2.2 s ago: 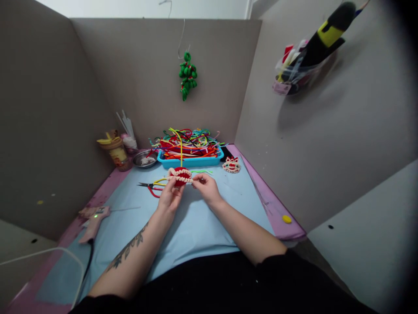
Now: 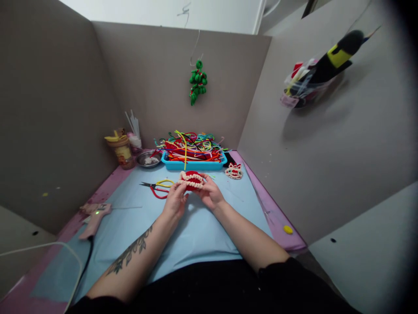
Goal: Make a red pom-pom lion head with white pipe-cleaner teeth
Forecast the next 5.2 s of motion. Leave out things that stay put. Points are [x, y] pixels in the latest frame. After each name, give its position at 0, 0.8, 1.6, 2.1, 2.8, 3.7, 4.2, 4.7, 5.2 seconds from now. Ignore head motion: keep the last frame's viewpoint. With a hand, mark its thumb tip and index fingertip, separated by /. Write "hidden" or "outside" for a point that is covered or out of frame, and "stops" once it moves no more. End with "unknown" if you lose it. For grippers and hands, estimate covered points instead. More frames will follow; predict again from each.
red lion head with white trim: [193, 181] [195, 181] [198, 179] [198, 179] [195, 182] [193, 183] [188, 182] [181, 180] [184, 182]
left hand: [186, 183]/[183, 184] [187, 189]/[184, 183] [189, 195]/[196, 181] [189, 196]/[196, 185] [185, 187]/[186, 178] [190, 185]/[182, 178] [189, 184]/[183, 177] [184, 180]/[179, 177] [187, 183]/[182, 179]
right hand: [199, 188]/[201, 176] [199, 187]/[203, 175] [199, 184]/[206, 175] [199, 186]/[205, 175] [200, 187]/[200, 177] [201, 191]/[199, 177] [198, 190]/[197, 177] [195, 188]/[197, 184] [199, 191]/[190, 190]

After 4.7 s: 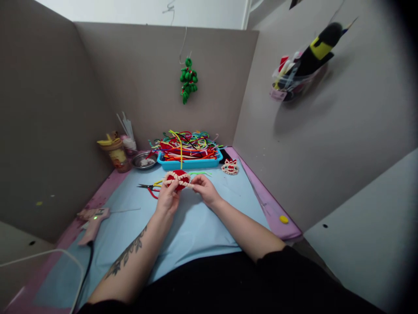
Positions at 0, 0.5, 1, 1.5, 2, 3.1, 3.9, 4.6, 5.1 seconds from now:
right hand: [192, 186]/[193, 182] [196, 189]/[187, 189] [197, 184]/[195, 186] [197, 184]/[198, 181] [197, 184]/[199, 180] [195, 182]/[195, 177] stops

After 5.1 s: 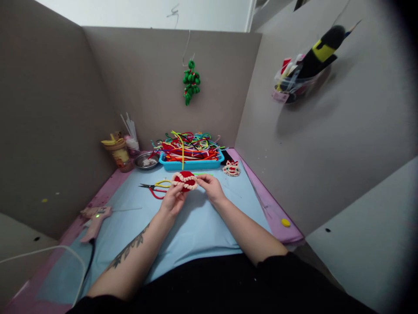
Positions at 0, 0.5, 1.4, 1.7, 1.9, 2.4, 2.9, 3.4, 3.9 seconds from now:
left hand: [184, 184]/[179, 176] [187, 184]/[184, 178] [192, 187]/[179, 177] [193, 187]/[182, 180] [193, 187]/[182, 180] [193, 187]/[182, 180] [193, 187]/[182, 180] [190, 186]/[184, 181] [190, 186]/[184, 181]

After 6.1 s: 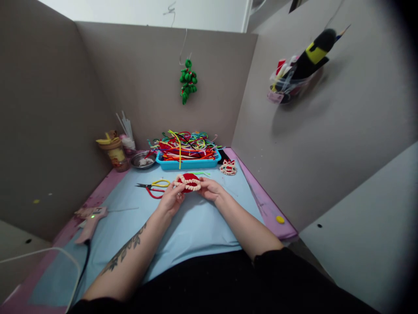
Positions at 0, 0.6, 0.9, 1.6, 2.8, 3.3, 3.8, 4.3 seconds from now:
red lion head with white trim: [188, 182] [187, 180] [185, 178] [186, 179] [179, 179] stops
left hand: [187, 185]/[182, 180] [182, 182]/[182, 178] [178, 182]/[179, 175] [181, 182]/[177, 176] [183, 182]/[174, 177] [182, 182]/[174, 176] [183, 183]/[175, 178] [181, 181]/[178, 178]
right hand: [196, 187]/[200, 179] [196, 179]/[198, 175] [197, 178]/[198, 175] [196, 176]/[196, 180] [190, 186]/[187, 183] [190, 186]/[187, 185] [189, 187]/[187, 186] [191, 183]/[190, 184]

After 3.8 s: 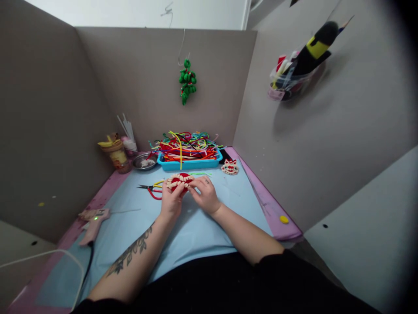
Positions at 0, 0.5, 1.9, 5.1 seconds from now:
red lion head with white trim: [179, 181] [179, 181] [181, 181] [198, 177]
right hand: [190, 188]/[188, 187] [192, 184]/[191, 185] [193, 184]/[195, 177] [203, 177]/[204, 171]

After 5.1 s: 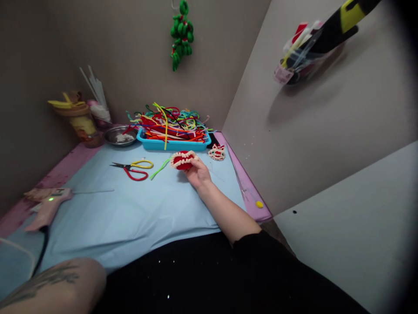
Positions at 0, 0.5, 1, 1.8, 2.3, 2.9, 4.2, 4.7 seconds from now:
red lion head with white trim: [184, 160] [184, 161] [181, 159] [169, 161] [164, 161] [164, 161] [171, 162] [170, 162]
right hand: [189, 161]/[191, 154] [189, 160]/[191, 155] [192, 161]/[191, 154] [172, 169]/[178, 157] [178, 167]/[175, 165] [175, 169]/[174, 165] [181, 163]/[182, 167] [182, 162]/[182, 164]

